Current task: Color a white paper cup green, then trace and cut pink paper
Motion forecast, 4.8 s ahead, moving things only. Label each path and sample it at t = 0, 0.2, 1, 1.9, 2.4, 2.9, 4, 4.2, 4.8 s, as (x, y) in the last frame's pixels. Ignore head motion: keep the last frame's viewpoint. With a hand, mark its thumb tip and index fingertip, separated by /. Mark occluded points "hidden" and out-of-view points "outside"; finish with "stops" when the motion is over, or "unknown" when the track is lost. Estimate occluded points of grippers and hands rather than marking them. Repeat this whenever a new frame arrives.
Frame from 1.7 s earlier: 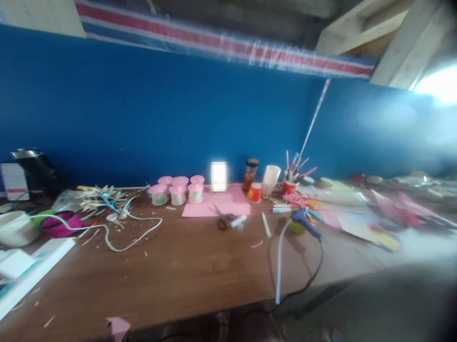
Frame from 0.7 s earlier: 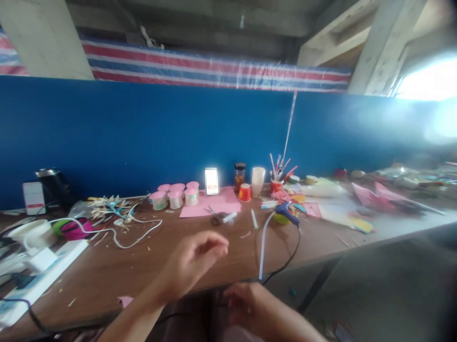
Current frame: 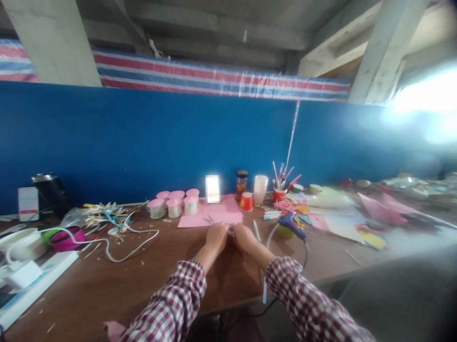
small white glue stick: hidden hidden (230, 233) (228, 245) (229, 246) hidden (248, 217) stops
left hand: (227, 228)/(229, 231) (227, 226)/(229, 230) (225, 237)/(228, 238) (226, 253)/(228, 246) (228, 256)/(229, 248) (221, 266)/(221, 258) (215, 315)/(221, 300) outside/(220, 341) (149, 314)/(154, 314)
right hand: (236, 233)/(231, 229) (236, 232)/(231, 227) (243, 226)/(241, 225) (236, 237)/(233, 233) (231, 242)/(231, 241) unknown

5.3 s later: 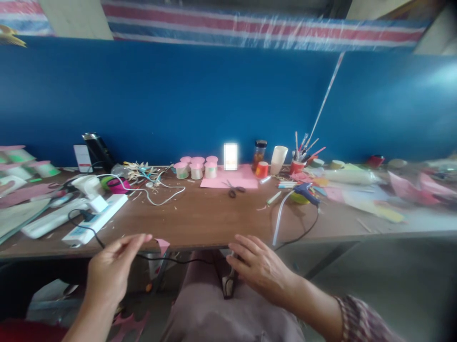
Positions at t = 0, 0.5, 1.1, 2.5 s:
left hand: (145, 235)/(142, 236) (216, 244)/(224, 248) (221, 253)/(244, 260) unknown
right hand: (241, 270)/(228, 260) (240, 271)/(228, 245) (236, 260)/(235, 265) (352, 258)/(350, 257)

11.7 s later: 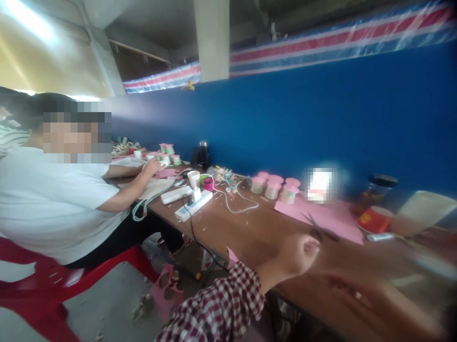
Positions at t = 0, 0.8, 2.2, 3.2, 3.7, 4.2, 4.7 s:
white paper cup: hidden hidden hidden hidden (426, 202) (420, 207) (417, 207)
left hand: (318, 249)/(318, 244) (303, 232)/(305, 223) (299, 231)/(305, 234) (300, 229)/(307, 231) stops

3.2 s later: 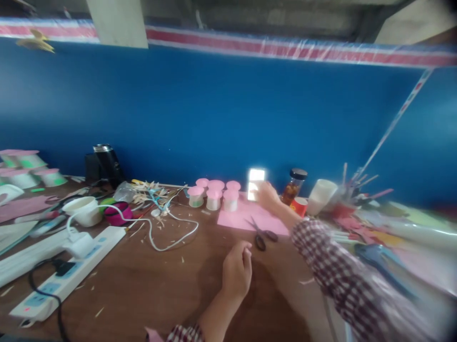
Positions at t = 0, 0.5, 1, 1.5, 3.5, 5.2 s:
white marker with green tip: hidden (324, 261) (324, 261) (324, 261) (318, 245) hidden
white paper cup: hidden (325, 190) (322, 195) (320, 194) (250, 284) (249, 280)
left hand: (245, 250)/(251, 248) (245, 249)/(249, 246) (245, 249)/(249, 246) (246, 249)/(249, 247) (258, 295)/(251, 271) (256, 295)/(238, 266)
right hand: (256, 190)/(250, 182) (307, 197)/(307, 190) (316, 193)/(318, 188) (321, 192)/(323, 187) (319, 236)/(316, 233) unknown

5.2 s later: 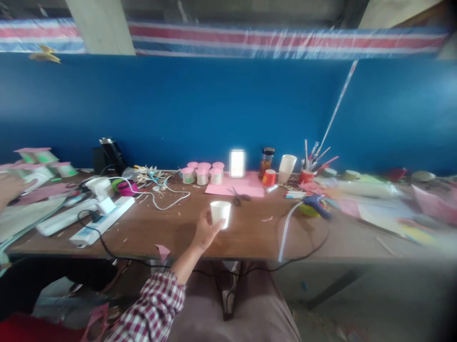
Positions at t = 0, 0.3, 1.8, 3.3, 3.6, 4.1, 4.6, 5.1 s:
white marker with green tip: hidden (321, 267) (231, 242) (195, 243) (213, 257) (215, 255) (209, 251) (217, 250)
white paper cup: (221, 214) (221, 216) (226, 284) (195, 286) (206, 320) (205, 309) (200, 299) (208, 296)
left hand: (223, 219)/(214, 208) (224, 221)/(212, 207) (225, 290)/(232, 252) (181, 285)/(200, 247) (191, 335)/(216, 276) (193, 332)/(218, 273) (188, 314)/(209, 268) (201, 308)/(218, 268)

